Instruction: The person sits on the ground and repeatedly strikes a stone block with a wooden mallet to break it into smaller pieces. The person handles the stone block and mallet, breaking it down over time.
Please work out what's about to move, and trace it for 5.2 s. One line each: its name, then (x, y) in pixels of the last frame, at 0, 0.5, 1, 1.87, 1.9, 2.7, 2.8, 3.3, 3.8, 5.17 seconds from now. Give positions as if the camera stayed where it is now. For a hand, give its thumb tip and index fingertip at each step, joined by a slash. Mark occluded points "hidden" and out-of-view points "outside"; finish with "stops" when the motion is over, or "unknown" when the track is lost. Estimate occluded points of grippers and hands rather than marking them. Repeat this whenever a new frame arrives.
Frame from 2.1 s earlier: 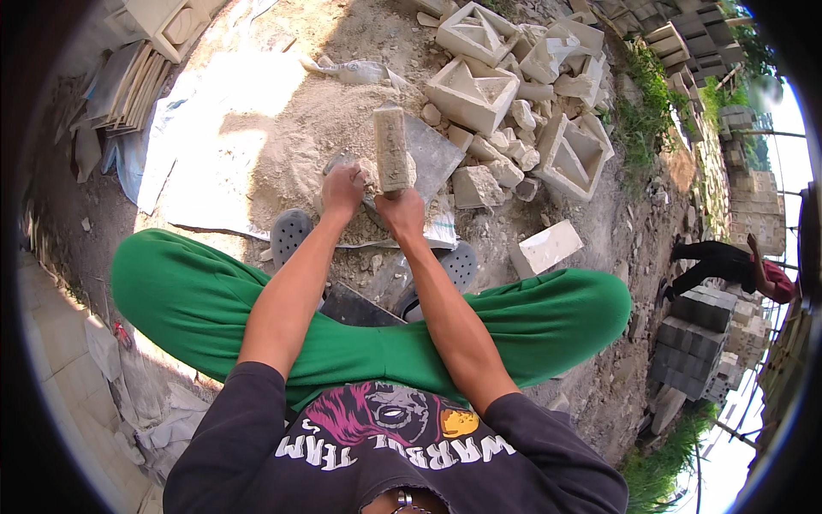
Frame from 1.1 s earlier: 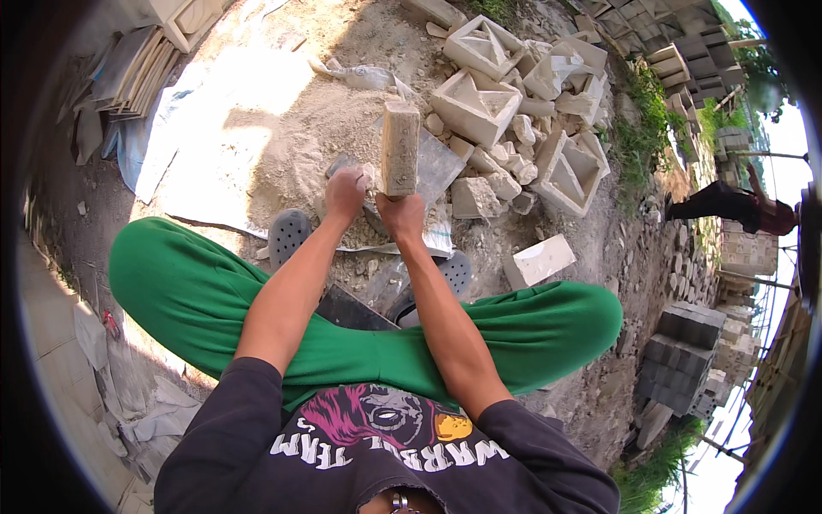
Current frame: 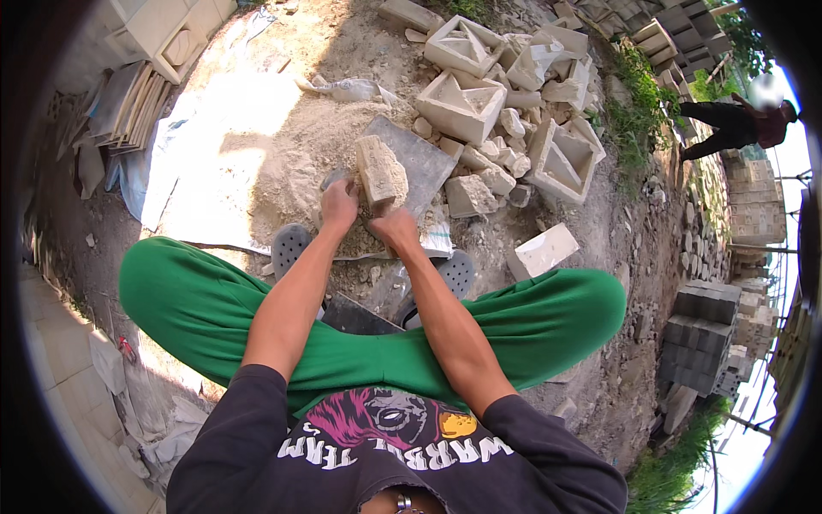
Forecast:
wooden mallet: (378, 171) (404, 158) (403, 163) (409, 175) (413, 172) (386, 152) (394, 136) (391, 144) (393, 137) (382, 162)
small pale stone chunk: (355, 186) (364, 180) (363, 181) (363, 180) (365, 180) (345, 187) (344, 186) (332, 188) (309, 177) (301, 187)
left hand: (357, 188)/(352, 178) (369, 186)/(361, 175) (367, 187)/(368, 171) (369, 181)/(363, 177) (371, 181)/(367, 177) (354, 193)/(356, 178) (354, 195)/(356, 179) (341, 190)/(341, 176) (325, 185)/(321, 171) (349, 191)/(350, 179)
right hand: (378, 216)/(389, 220) (390, 209)/(395, 215) (388, 208)/(397, 209) (395, 221)/(402, 229) (397, 219)/(403, 227) (383, 203)/(392, 208) (382, 191)/(389, 197) (378, 201)/(389, 202) (381, 195)/(391, 195) (378, 210)/(388, 213)

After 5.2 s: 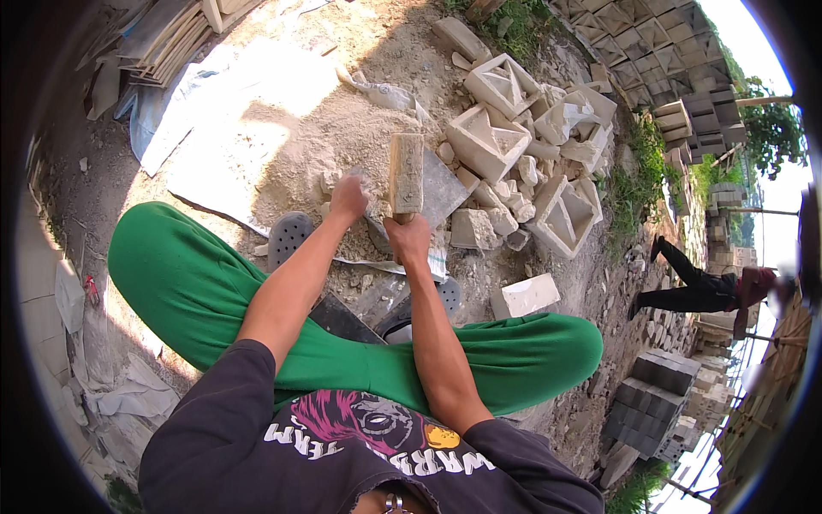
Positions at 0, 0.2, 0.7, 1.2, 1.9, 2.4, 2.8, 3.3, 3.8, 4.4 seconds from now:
wooden mallet: (406, 176) (405, 179) (404, 168) (393, 161) (387, 172) (458, 176) (486, 234) (475, 218) (464, 201) (419, 187)
square gray slab: (412, 193) (412, 193) (412, 193) (412, 193) (412, 193) (395, 191) (403, 191) (403, 175) (401, 164) (383, 132)
left hand: (363, 194)/(366, 182) (366, 198)/(364, 194) (367, 199)/(367, 195) (363, 210)/(359, 201) (363, 220)/(359, 220) (394, 229)/(394, 242) (393, 220)/(393, 239) (389, 189)/(397, 196) (382, 167)/(388, 173) (344, 133)/(355, 142)
right hand: (390, 222)/(397, 226) (392, 225)/(399, 233) (389, 219)/(397, 225) (384, 211)/(395, 216) (377, 221)/(391, 223) (436, 232)/(440, 240) (451, 278)/(455, 280) (444, 262)/(446, 265) (433, 248)/(437, 252) (398, 232)/(405, 225)

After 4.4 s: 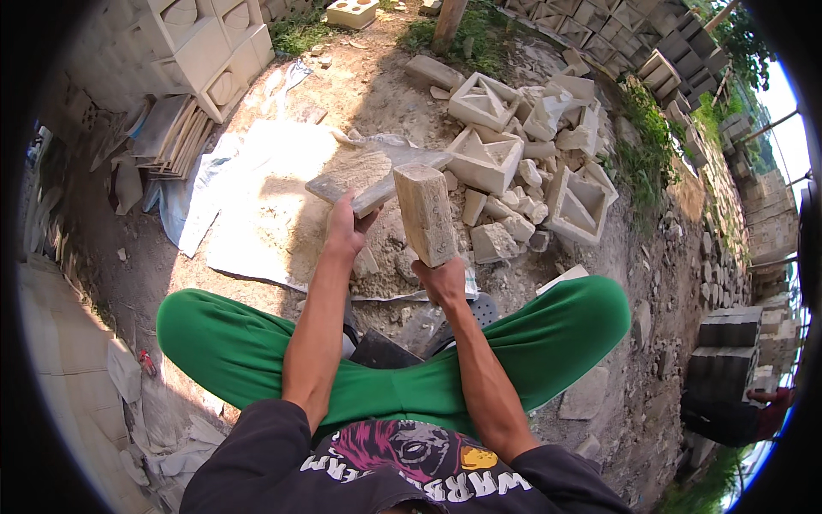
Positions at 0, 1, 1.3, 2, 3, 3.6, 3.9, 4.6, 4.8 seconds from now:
wooden mallet: (426, 216) (474, 208) (476, 212) (479, 231) (484, 237) (485, 241) (481, 241) (445, 228) (428, 229)
square gray slab: (376, 176) (396, 197) (405, 228) (418, 233) stops
small pale stone chunk: (348, 227) (348, 227) (348, 227) (344, 195) (376, 200) (379, 209) (409, 228) stops
left hand: (349, 186)/(362, 192) (395, 215)/(402, 219) (410, 253)/(412, 260) (346, 199)/(332, 184) (376, 203)/(361, 190) (379, 214)/(365, 200) (404, 233)/(397, 218) (401, 237)/(393, 226) (401, 235)/(396, 228)
right hand: (417, 260)/(424, 254) (443, 251)/(446, 259) (456, 257)/(459, 262) (455, 268)/(457, 278) (464, 271)/(471, 282) (461, 273)/(464, 285) (459, 274)/(464, 283) (433, 270)/(441, 278) (418, 268)/(424, 274)

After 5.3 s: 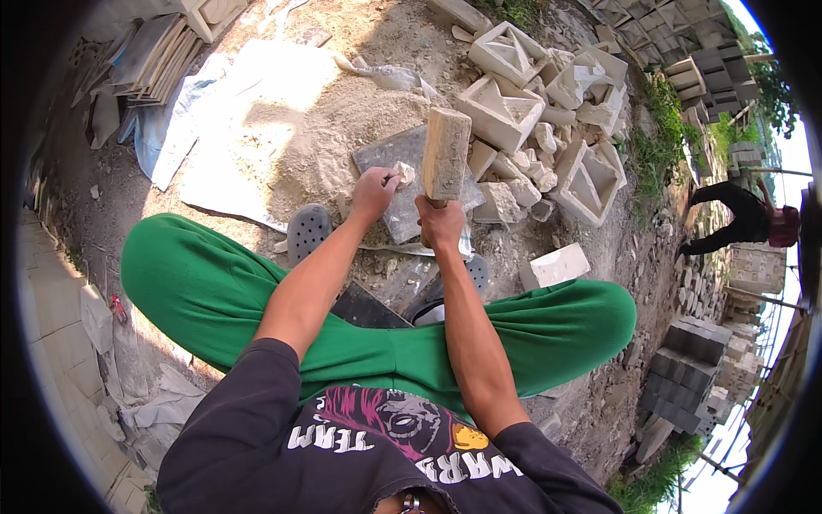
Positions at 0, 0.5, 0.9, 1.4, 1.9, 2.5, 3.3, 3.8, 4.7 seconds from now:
wooden mallet: (444, 157) (445, 154) (449, 147) (417, 162) (429, 155) (446, 145) (420, 167) (423, 173) (422, 163)

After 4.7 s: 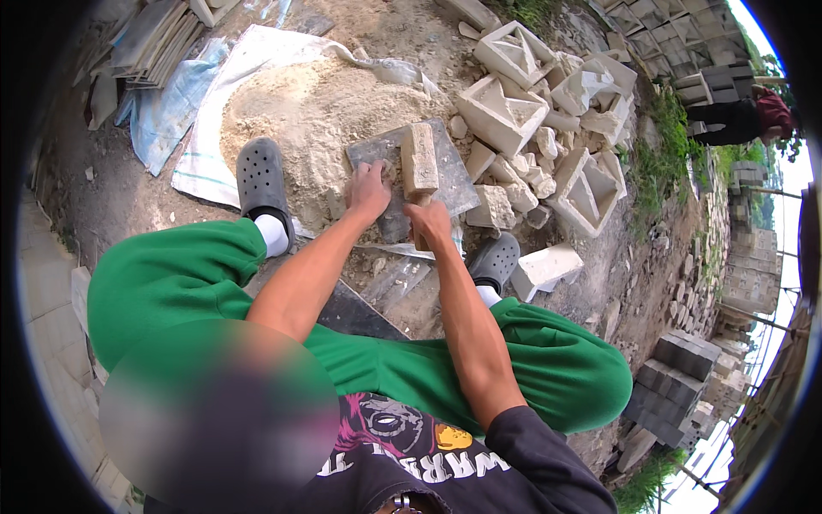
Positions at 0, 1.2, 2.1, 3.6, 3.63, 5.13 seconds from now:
left hand: (388, 183)/(382, 166) (384, 183)/(380, 166) (377, 180)/(372, 168) (370, 180)/(366, 171) (369, 179)/(365, 171) (383, 161)/(377, 151)

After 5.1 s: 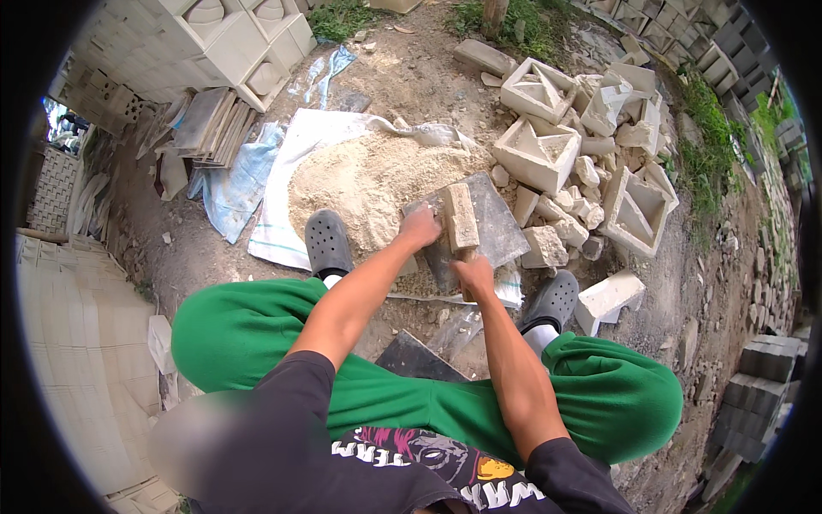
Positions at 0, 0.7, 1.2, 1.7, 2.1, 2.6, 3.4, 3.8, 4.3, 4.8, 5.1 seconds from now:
wooden mallet: (461, 218) (475, 215) (466, 225) (459, 229) (465, 212) (463, 214) (483, 187) (472, 217) (462, 215) (459, 210) (472, 197)
small pale stone chunk: (437, 218) (455, 223) (440, 226) (431, 231) (432, 235) (432, 235) (434, 228) stops
left hand: (435, 219)/(430, 211) (448, 231)/(450, 226) (442, 241)/(435, 220) (433, 243)/(424, 223) (431, 245)/(427, 235) (430, 244)/(425, 234) (438, 233)/(431, 222) stops
right hand: (454, 265)/(461, 271) (469, 261)/(477, 263) (464, 268)/(473, 270) (460, 270)/(471, 277) (459, 260)/(469, 261) (458, 260)/(469, 266) (467, 235)/(474, 239) (458, 259)/(462, 265) (457, 256)/(464, 262) (456, 254)/(464, 260) (460, 245)/(465, 252)

